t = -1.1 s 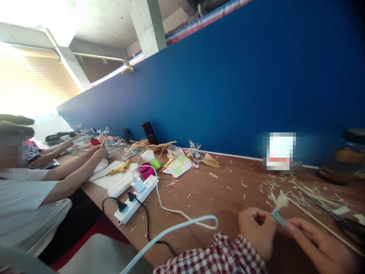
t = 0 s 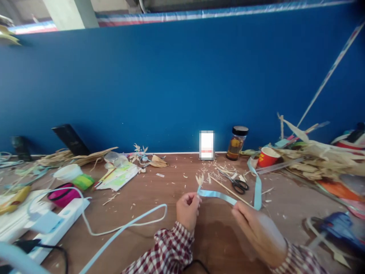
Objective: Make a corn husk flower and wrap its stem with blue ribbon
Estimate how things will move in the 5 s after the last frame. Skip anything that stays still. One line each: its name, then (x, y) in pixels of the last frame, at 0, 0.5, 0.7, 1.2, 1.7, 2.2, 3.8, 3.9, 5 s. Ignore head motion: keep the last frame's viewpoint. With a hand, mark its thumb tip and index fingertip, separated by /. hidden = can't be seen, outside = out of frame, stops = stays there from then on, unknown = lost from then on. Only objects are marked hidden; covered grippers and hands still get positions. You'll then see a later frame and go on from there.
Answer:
corn husk flower on a thin stem: (200, 185) (200, 186) (200, 186) (203, 188) (204, 188) (204, 191) (203, 195) stops
light blue ribbon: (233, 202) (257, 203) (252, 205) (250, 206) (251, 206) (250, 207) (253, 208) (251, 206) (253, 204)
left hand: (199, 194)/(200, 197) (201, 194)/(201, 197) (201, 195)/(201, 198) (202, 198)/(204, 200) (204, 197)/(206, 202) (207, 199)/(205, 196) (203, 203)/(205, 201) (203, 202)/(205, 201) (205, 199)/(202, 197)
right hand: (236, 212)/(236, 218) (203, 191)/(200, 191) (202, 192)/(201, 196) (203, 196)/(203, 198) (203, 196)/(204, 200) (204, 198)/(206, 206) unknown

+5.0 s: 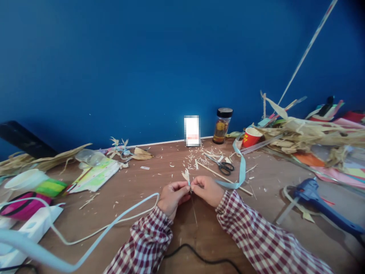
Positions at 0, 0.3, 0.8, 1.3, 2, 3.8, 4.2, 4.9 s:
corn husk flower on a thin stem: (188, 181) (188, 181) (190, 180) (189, 181) (185, 177) (183, 177) (182, 176) (181, 174)
light blue ribbon: (238, 183) (238, 184) (237, 186) (239, 184) (245, 176) (227, 184) (230, 184) (233, 184)
black-handled scissors: (222, 165) (222, 165) (222, 165) (222, 165) (222, 165) hidden (230, 169) (212, 210)
left hand: (192, 186)/(189, 184) (191, 187)/(188, 185) (192, 186)/(192, 186) (191, 187)/(191, 184) (187, 182)/(186, 181) (185, 183)/(184, 181) (186, 181)/(184, 180) (185, 180)/(182, 179)
right hand: (192, 186)/(191, 189) (192, 188)/(191, 190) (191, 187)/(194, 192) (192, 187)/(194, 191) (211, 178)/(210, 179) unknown

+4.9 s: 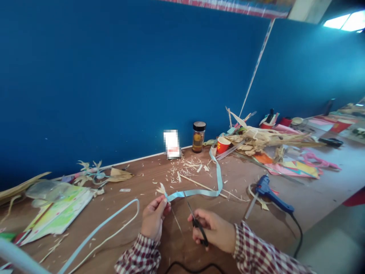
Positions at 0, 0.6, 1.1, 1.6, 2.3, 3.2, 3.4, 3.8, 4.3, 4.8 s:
corn husk flower on a thin stem: (164, 193) (165, 193) (165, 193) (166, 193) (166, 196) (169, 196) (169, 197) (170, 197) (172, 198) (173, 199)
black-handled scissors: (196, 221) (182, 222) (182, 222) (182, 221) (184, 221) (192, 222) (191, 222) (192, 223) (190, 222) (190, 218)
left hand: (168, 198)/(166, 197) (169, 199)/(167, 197) (169, 200)/(167, 198) (170, 200)/(167, 198) (172, 200)/(171, 203) (175, 201)/(174, 203) (175, 201)/(174, 204) (176, 201)/(174, 205) (178, 203)/(176, 206) (178, 204)/(178, 207)
right hand: (193, 234)/(190, 223) (178, 230)/(178, 227) (176, 228)/(177, 226) (176, 224)/(177, 226) (180, 220)/(179, 228) (190, 220)/(186, 229) (189, 222)/(186, 230) (189, 224)/(187, 231) (187, 220)/(186, 229) (190, 216)/(186, 225)

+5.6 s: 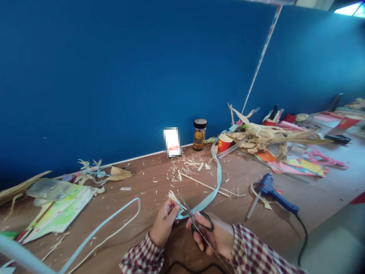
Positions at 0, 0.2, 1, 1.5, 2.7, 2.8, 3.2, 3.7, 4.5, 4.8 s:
corn husk flower on a thin stem: (174, 199) (174, 199) (173, 198) (173, 198) (171, 197) (170, 197) (168, 197) (168, 198) (167, 197) (170, 198)
light blue ribbon: (214, 193) (215, 194) (215, 194) (215, 195) (202, 205) (207, 199) (213, 198) (215, 196) stops
black-handled scissors: (194, 217) (193, 221) (189, 221) (190, 222) (209, 189) (210, 178) (215, 172) (212, 170) stops
left hand: (180, 205)/(179, 209) (179, 204)/(179, 208) (178, 203)/(177, 207) (179, 203)/(178, 207) (177, 200)/(178, 203) (176, 200)/(177, 202) (174, 200)/(175, 200) (175, 201)/(177, 200) (173, 199)/(174, 195) (176, 203)/(177, 204)
right hand: (195, 209)/(188, 225) (193, 214)/(187, 222) (189, 216)/(185, 226) (190, 216)/(187, 227) (203, 196)/(207, 185) (207, 187)/(213, 178) (218, 177)/(216, 170) (216, 171)/(215, 169) (180, 198)/(179, 203) (176, 205)/(178, 209)

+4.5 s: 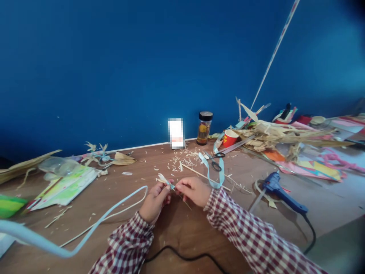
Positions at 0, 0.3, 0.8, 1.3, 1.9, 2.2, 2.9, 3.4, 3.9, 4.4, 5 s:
corn husk flower on a thin stem: (166, 182) (169, 184) (171, 183) (171, 184) (172, 184) (173, 183) (172, 185) (172, 184) stops
left hand: (172, 185)/(174, 182) (175, 189)/(176, 190) (175, 188)/(178, 187) (175, 188)/(177, 189) (176, 188)/(179, 188) (177, 190)/(180, 187) (177, 189)/(177, 190) (177, 190)/(177, 189) (176, 188)/(176, 187) (177, 189)/(178, 192) (177, 189)/(177, 195)
right hand: (179, 184)/(178, 190) (174, 191)/(176, 196) stops

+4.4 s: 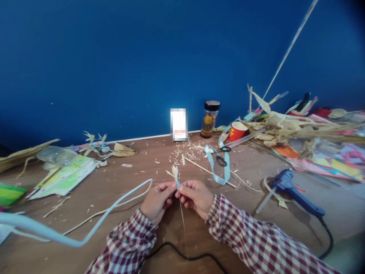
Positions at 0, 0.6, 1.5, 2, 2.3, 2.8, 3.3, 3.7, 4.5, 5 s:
corn husk flower on a thin stem: (176, 175) (173, 176) (173, 178) (172, 178) (172, 179) (172, 179) (174, 181) (174, 181) (179, 188) (178, 189)
left hand: (178, 184)/(180, 187) (178, 184)/(178, 191) (179, 184)/(177, 187) (178, 185)/(176, 183) (178, 185)/(176, 183) (179, 187)/(176, 186) (180, 187)/(177, 186) (179, 187)/(176, 186) (182, 196)/(175, 185) (172, 214)/(188, 201)
right hand: (177, 187)/(178, 192) (177, 187)/(177, 193) (179, 188)/(180, 193) (180, 187)/(180, 193) (179, 187)/(178, 193) (179, 186)/(178, 189) (183, 185)/(181, 190) (187, 185)/(184, 190) (185, 196)/(186, 197) (187, 196)/(187, 193)

